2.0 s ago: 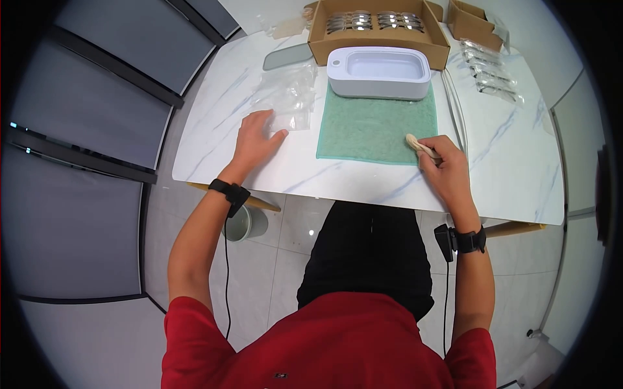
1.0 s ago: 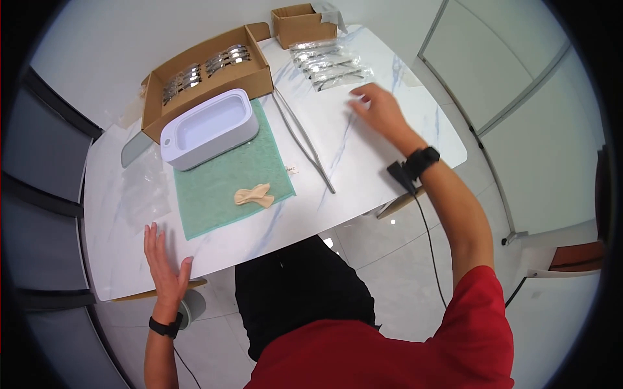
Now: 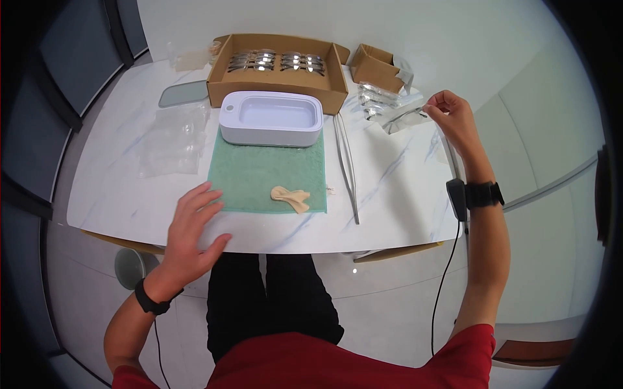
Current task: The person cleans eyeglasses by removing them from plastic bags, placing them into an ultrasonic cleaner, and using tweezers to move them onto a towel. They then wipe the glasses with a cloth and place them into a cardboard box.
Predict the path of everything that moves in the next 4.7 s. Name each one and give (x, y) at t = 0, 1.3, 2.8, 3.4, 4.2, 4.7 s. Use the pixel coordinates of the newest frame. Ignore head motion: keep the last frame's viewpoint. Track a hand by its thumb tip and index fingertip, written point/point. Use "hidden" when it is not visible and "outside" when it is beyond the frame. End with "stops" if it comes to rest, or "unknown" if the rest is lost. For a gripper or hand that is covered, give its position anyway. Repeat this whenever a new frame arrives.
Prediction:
thin-framed eyeglasses: (405, 118) (297, 209) (291, 185) (295, 148) (277, 145) (306, 87)
clear plastic bag: (403, 119) (302, 212) (285, 196) (157, 181) (163, 181) (163, 181)
left hand: (222, 234)/(222, 203) (277, 236)/(284, 221) (229, 229)/(236, 224) (127, 187)/(130, 190) (148, 192)/(142, 165) (165, 208)/(160, 184)
right hand: (427, 107)/(429, 108) (338, 202)/(326, 195) (345, 161)/(341, 165) (339, 133)/(333, 138) (319, 133)/(311, 137) (352, 83)/(342, 85)

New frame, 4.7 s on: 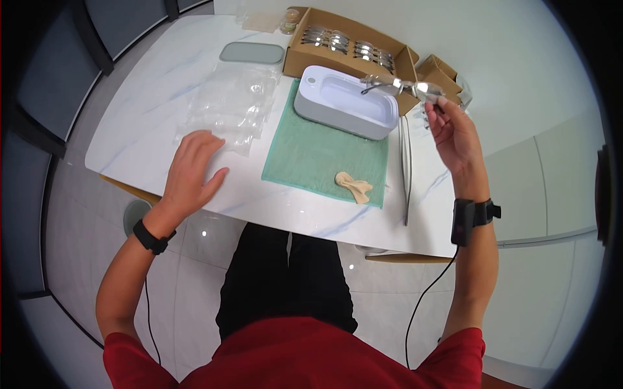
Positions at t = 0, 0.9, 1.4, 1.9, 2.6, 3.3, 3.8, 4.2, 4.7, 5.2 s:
thin-framed eyeglasses: (402, 88) (330, 42) (323, 57) (321, 50) stops
eyeglasses in a clear plastic bag: (441, 131) (441, 131) (441, 131) (441, 131) (441, 131) (436, 127) (441, 125) (470, 171) (400, 205) (374, 209)
left hand: (219, 169)/(221, 142) (222, 177)/(221, 151) (223, 180)/(220, 158) (224, 179)/(219, 159) (216, 170)/(221, 152) (218, 168)/(222, 155) (219, 169)/(220, 156) (366, 208)/(377, 156) (383, 226)/(387, 217) (359, 221)/(362, 213)
right hand: (443, 98)/(433, 97) (353, 38)/(352, 39) (346, 58)/(348, 56) (343, 56)/(347, 56) (471, 139)/(471, 143) (452, 135)/(453, 138) (465, 131)/(465, 131) (482, 156)/(484, 156) (437, 185)/(444, 178) (411, 204)/(407, 201)

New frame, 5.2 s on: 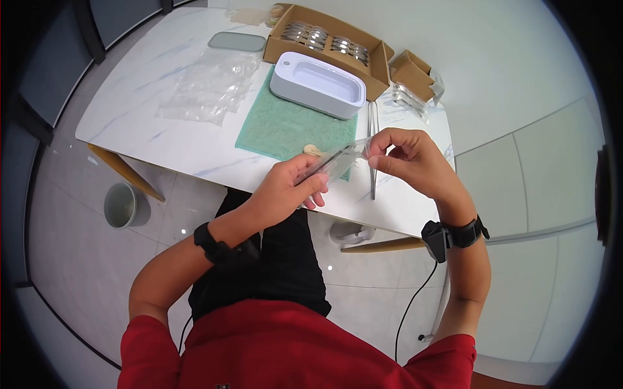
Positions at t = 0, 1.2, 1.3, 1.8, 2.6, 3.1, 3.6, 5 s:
eyeglasses in a clear plastic bag: (336, 162) (324, 164) (328, 161) (332, 161) (325, 162) (323, 159) (318, 159) (315, 166)
left hand: (322, 177)/(327, 174) (299, 181)/(304, 174) (297, 182)/(303, 177) (297, 181)/(304, 177) (288, 179)/(296, 173) (285, 175)/(292, 171) (281, 174)/(289, 166) (281, 179)/(289, 173)
right hand: (371, 158)/(368, 157) (365, 153)/(360, 146) (370, 151)/(365, 143) (374, 152)/(371, 143) (365, 158)/(359, 140) (362, 155)/(358, 139) (366, 152)/(362, 144) (358, 158)/(359, 154)

